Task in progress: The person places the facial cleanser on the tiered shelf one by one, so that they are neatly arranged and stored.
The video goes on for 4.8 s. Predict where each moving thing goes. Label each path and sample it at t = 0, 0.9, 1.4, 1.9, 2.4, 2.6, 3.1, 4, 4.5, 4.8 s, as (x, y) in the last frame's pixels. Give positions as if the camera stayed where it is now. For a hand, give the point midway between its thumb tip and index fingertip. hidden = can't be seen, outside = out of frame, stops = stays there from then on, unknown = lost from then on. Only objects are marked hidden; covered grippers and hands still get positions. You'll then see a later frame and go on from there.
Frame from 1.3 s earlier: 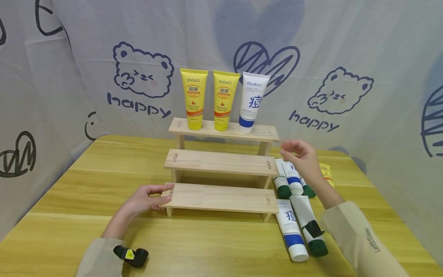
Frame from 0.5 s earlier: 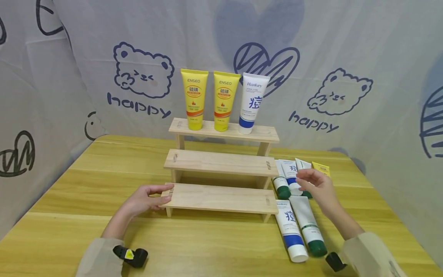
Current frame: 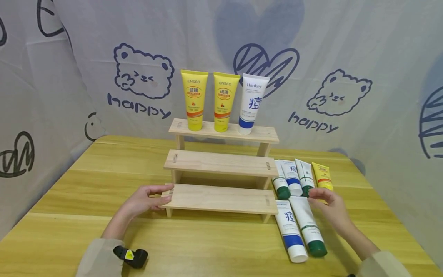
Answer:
white cleanser tube with green cap: (307, 225) (307, 225) (307, 225) (308, 226) (309, 223) (308, 219) (311, 206) (308, 188) (298, 178) (289, 174)
right hand: (302, 192) (307, 207) (301, 213) (302, 212) (304, 210) (304, 207) (304, 194) (304, 179) (296, 172) (287, 167)

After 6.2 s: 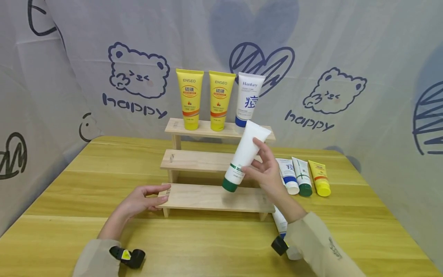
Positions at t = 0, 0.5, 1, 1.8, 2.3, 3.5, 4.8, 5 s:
white cleanser tube with green cap: (246, 156) (226, 149) (217, 136) (205, 131) (197, 131) (191, 132) stops
right hand: (245, 151) (228, 144) (218, 136) (203, 132) (195, 131) (205, 150) (260, 176) (267, 182)

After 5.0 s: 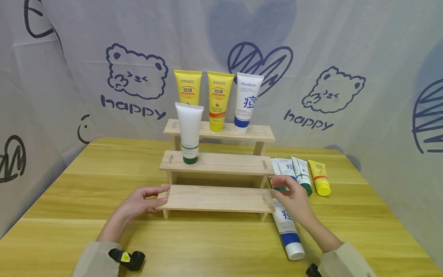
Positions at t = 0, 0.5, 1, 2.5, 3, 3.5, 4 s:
white cleanser tube with blue band: (288, 229) (288, 229) (288, 229) (290, 228) (292, 223) (295, 213) (296, 201)
right hand: (267, 182) (277, 192) (282, 201) (279, 212) (282, 207) (286, 197) (290, 186)

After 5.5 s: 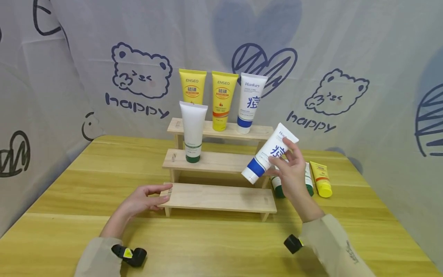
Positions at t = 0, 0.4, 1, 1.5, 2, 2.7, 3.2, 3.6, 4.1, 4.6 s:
white cleanser tube with blue band: (269, 154) (260, 144) (237, 135) (224, 135) stops
right hand: (272, 148) (260, 140) (235, 133) (222, 133) (222, 136) (237, 146) (245, 159) (257, 167) (269, 172) (290, 172)

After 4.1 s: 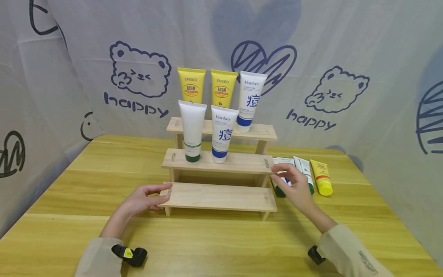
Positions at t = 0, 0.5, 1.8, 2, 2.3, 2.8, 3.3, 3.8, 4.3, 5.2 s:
yellow cleanser tube: (321, 177) (321, 177) (322, 177) (322, 177) (322, 177) (322, 178) (324, 175) (327, 170) (335, 169) (327, 160)
right hand: (269, 171) (290, 171) (311, 170) (311, 173) (312, 173) (314, 175) (315, 175) (317, 169) (317, 166) (314, 156)

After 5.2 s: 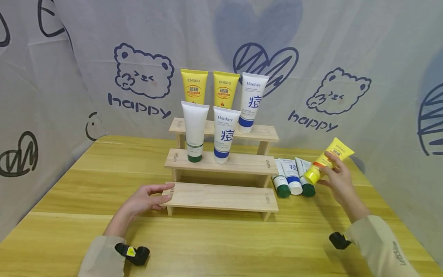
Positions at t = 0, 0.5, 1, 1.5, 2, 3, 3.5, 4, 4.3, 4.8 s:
yellow cleanser tube: (328, 161) (316, 154) (305, 146) (290, 140) (274, 135) (249, 138) stops
right hand: (315, 157) (307, 151) (297, 145) (282, 141) (266, 139) (243, 145) (244, 148) (257, 150) (265, 152) (282, 152)

